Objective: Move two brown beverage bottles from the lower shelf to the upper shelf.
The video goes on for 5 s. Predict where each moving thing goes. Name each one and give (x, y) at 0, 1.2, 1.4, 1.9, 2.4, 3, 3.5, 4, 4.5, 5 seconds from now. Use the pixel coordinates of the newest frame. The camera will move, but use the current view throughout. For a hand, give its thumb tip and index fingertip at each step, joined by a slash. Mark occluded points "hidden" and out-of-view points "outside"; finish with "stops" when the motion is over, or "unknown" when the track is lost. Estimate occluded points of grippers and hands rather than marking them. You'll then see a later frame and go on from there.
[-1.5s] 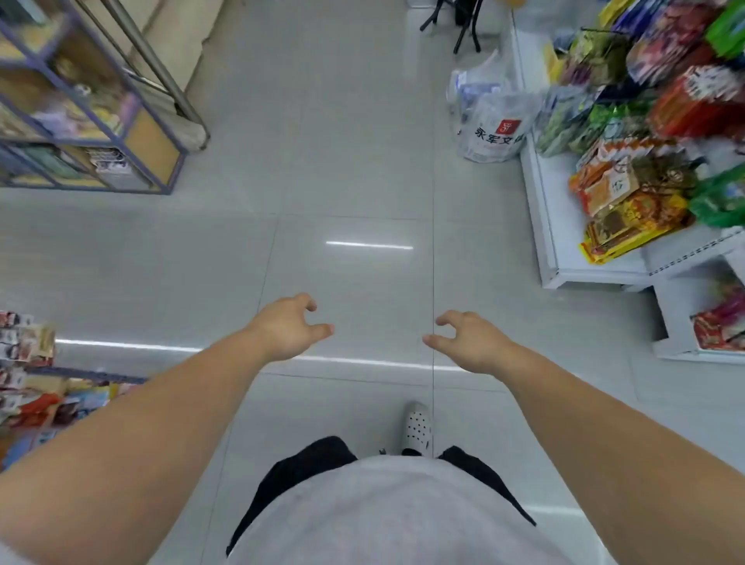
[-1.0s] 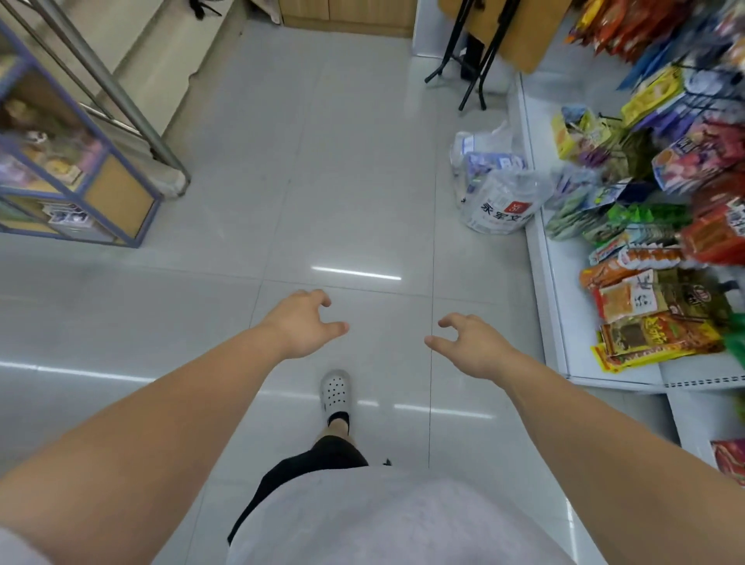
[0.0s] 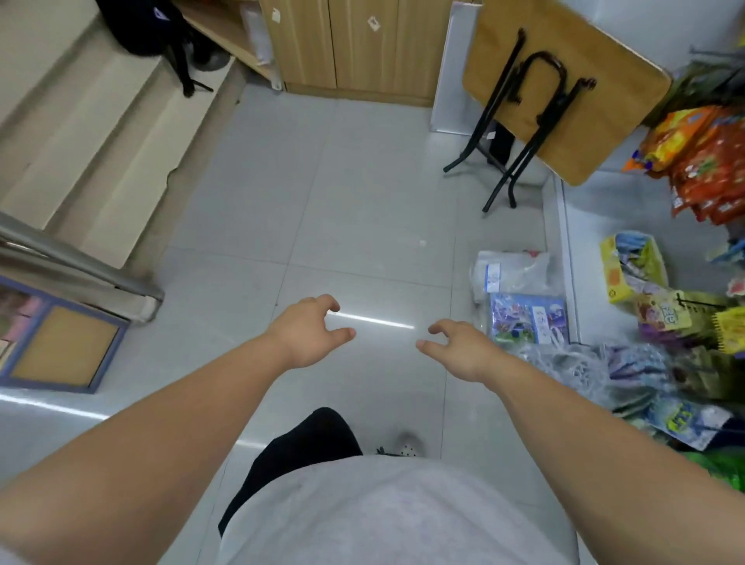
left hand: (353, 330)/(336, 308) (340, 13)/(329, 15) outside outside outside outside outside outside outside outside
right hand: (417, 341)/(429, 331) (397, 17)/(407, 30) outside outside outside outside outside outside outside outside

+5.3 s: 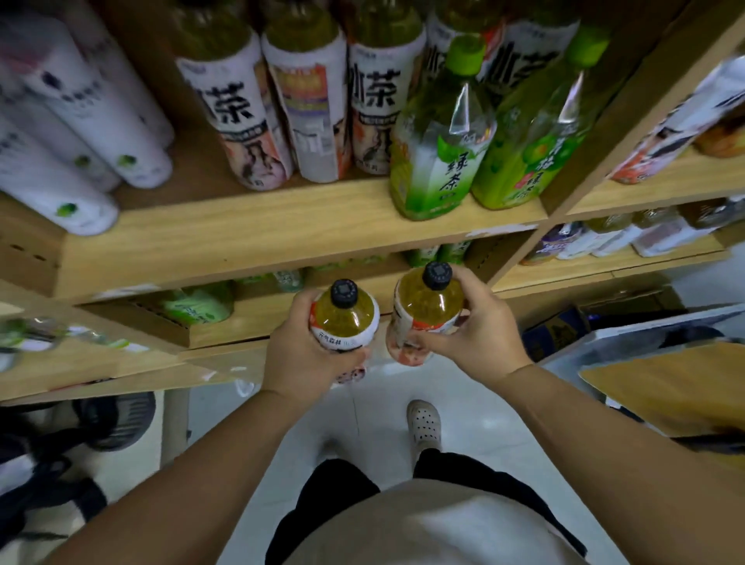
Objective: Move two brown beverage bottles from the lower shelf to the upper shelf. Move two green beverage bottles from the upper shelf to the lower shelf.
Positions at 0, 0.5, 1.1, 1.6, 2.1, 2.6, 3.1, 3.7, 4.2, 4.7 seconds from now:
peach iced tea bottle with black cap: (345, 323) (243, 222) (239, 160) (244, 163) (244, 164) (245, 158) (236, 165) stops
peach iced tea bottle with black cap: (424, 312) (384, 275) (344, 191) (330, 155) (331, 156) (329, 149) (316, 153) stops
green tea bottle with green and white label: (440, 140) (440, 140) (440, 140) (440, 140) (440, 140) (440, 140) (440, 140) (414, 162) (405, 166) (409, 196)
green plum tea bottle with yellow-green label: (536, 130) (536, 130) (536, 130) (536, 130) (536, 130) (536, 130) (536, 130) (493, 152) (482, 158) (481, 158)
left hand: (369, 354)/(333, 296) (274, 247)/(193, 166) (275, 171)/(195, 111) (262, 200)/(197, 127) (256, 202)/(210, 146) (254, 193)/(189, 125) (336, 219)/(282, 164) (475, 156)/(416, 110) (470, 158)/(417, 98) (472, 200)/(426, 123)
right hand: (408, 336)/(432, 271) (363, 304)/(393, 213) (314, 207)/(354, 97) (314, 181)/(347, 104) (308, 196)/(353, 139) (298, 185)/(357, 136) (453, 170)/(488, 136) (528, 159)/(605, 73) (526, 170)/(598, 73) (523, 161)/(572, 82)

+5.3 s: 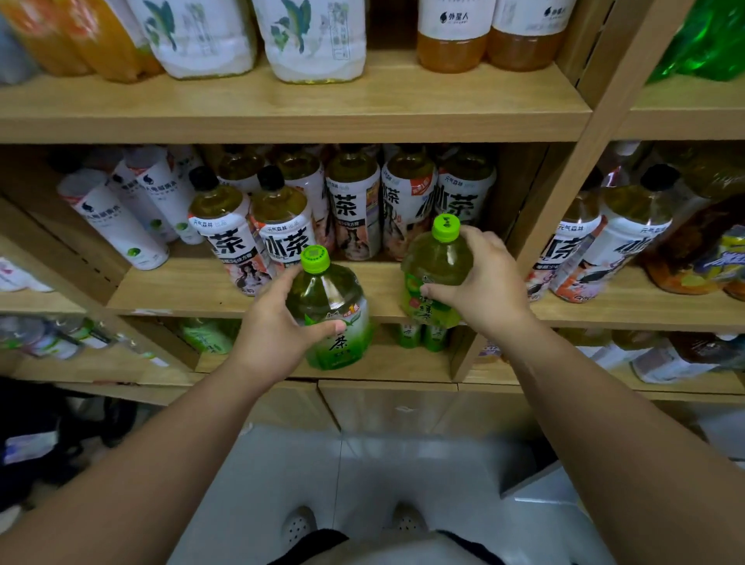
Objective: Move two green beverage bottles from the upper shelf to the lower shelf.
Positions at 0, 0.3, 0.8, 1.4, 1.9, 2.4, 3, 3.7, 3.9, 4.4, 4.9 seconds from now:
green tea bottle with green and white label: (328, 311) (269, 374) (185, 417) (231, 373) (244, 361) (252, 350) (257, 339) (251, 324) (254, 318) stops
green plum tea bottle with yellow-green label: (436, 275) (397, 313) (311, 392) (317, 361) (326, 353) (317, 351) (319, 340) (319, 331) stops
left hand: (349, 326)/(311, 265) (290, 387)/(254, 326) (195, 432)/(179, 376) (239, 386)/(219, 343) (254, 374)/(230, 332) (256, 355)/(228, 324) (253, 364)/(232, 347) (268, 348)/(219, 332) (268, 344)/(222, 328) stops
right hand: (421, 286)/(453, 226) (380, 329)/(406, 261) (289, 407)/(320, 349) (300, 373)/(326, 330) (314, 363)/(332, 328) (309, 357)/(322, 323) (317, 350)/(342, 326) (317, 351)/(344, 328) (317, 351)/(344, 328) (315, 342)/(339, 327) (316, 344)/(340, 326)

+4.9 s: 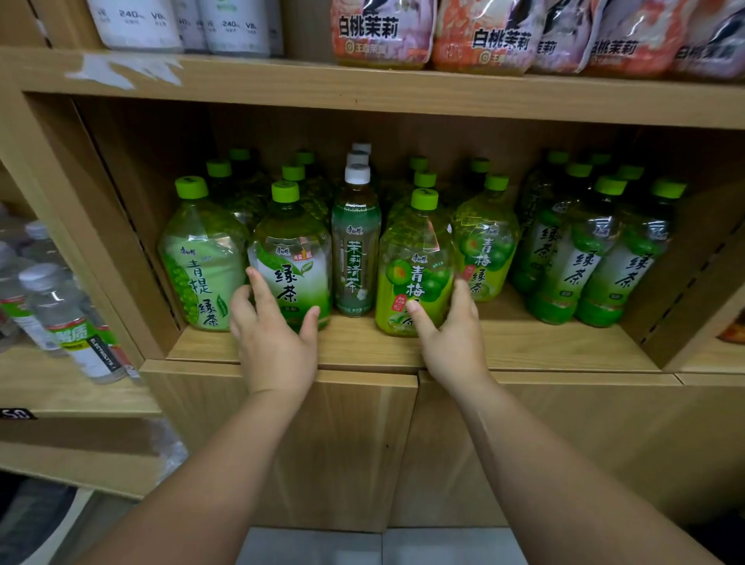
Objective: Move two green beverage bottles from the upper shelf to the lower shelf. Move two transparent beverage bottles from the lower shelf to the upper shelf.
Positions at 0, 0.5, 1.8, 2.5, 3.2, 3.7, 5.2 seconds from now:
green tea bottle with green and white label: (290, 259) (299, 292) stops
green plum tea bottle with yellow-green label: (416, 267) (427, 277) stops
left hand: (313, 304)/(244, 268) (318, 281)/(247, 242) outside outside outside outside unknown
right hand: (410, 301)/(446, 276) (434, 279)/(483, 249) outside outside outside outside unknown

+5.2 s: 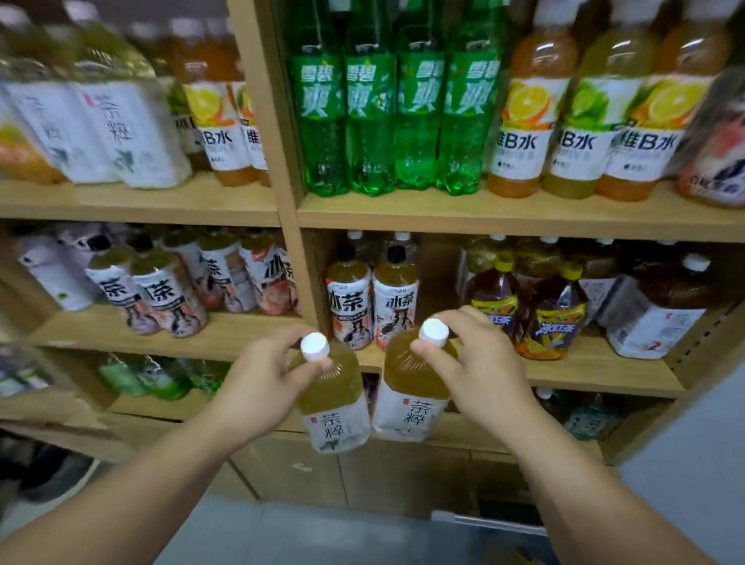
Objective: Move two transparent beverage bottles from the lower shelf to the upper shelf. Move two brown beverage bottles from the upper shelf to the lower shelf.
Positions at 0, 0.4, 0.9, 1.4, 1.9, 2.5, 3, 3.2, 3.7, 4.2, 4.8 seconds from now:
clear tea bottle with white leaf-print label: (332, 396) (226, 297) (164, 121) (215, 124) (227, 146) (227, 146) (227, 146) (227, 146) (227, 146) hidden hidden
clear tea bottle with white floral label: (414, 384) (315, 290) (220, 217) (191, 200) (9, 108) (76, 115) (69, 99) (69, 99) hidden hidden hidden
left hand: (330, 360)/(326, 348) (187, 229)/(180, 225) (110, 11)/(109, 15) (157, 24)/outside (28, 139)/(34, 83) (83, 126)/(93, 99) (85, 120)/(31, 76) (141, 131)/(106, 89) (470, 301)/(464, 283) (518, 288)/(503, 252) (518, 309)/(498, 274)
right hand: (413, 336)/(424, 328) (313, 229)/(326, 230) (224, 143)/(244, 145) (196, 127)/(214, 130) outside/(5, 10) (46, 50)/outside (143, 90)/(143, 62) (247, 131)/(256, 114) (544, 298)/(550, 290) (559, 287)/(570, 282) (539, 321)/(560, 296)

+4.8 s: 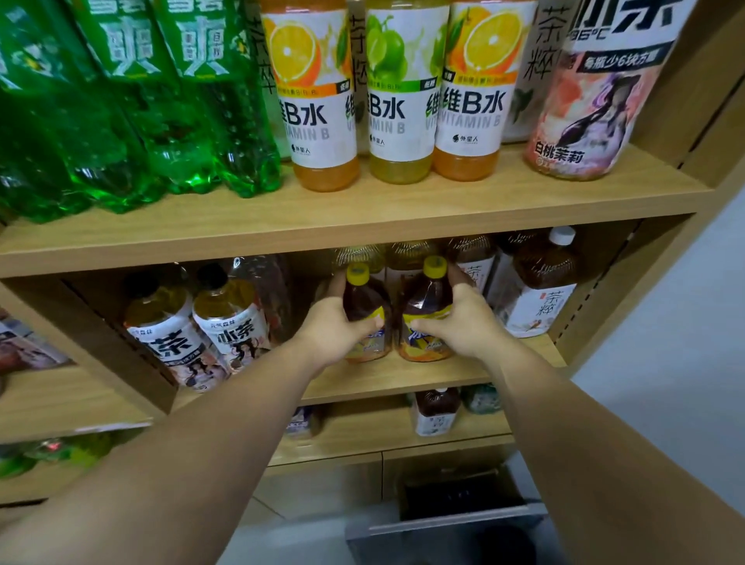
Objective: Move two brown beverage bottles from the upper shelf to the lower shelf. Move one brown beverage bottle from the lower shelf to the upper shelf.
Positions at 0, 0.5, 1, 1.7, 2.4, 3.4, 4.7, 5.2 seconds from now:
dark iced tea bottle with yellow cap: (365, 315) (362, 323) (280, 438) (322, 462) (340, 436) (339, 415) (337, 414) (335, 427)
dark iced tea bottle with yellow cap: (426, 312) (428, 323) (400, 430) (382, 470) (379, 438) (381, 439) (373, 415) (373, 407)
left hand: (381, 314)/(357, 272) (370, 338)/(352, 284) (293, 457)/(289, 383) (329, 476)/(325, 424) (346, 434)/(330, 393) (338, 434)/(341, 405) (333, 434)/(337, 403) (405, 445)/(397, 408)
right hand: (408, 322)/(434, 285) (414, 334)/(440, 281) (384, 441)/(418, 375) (372, 480)/(391, 429) (375, 439)/(383, 401) (387, 442)/(378, 400) (379, 412)/(370, 372) (438, 413)/(446, 379)

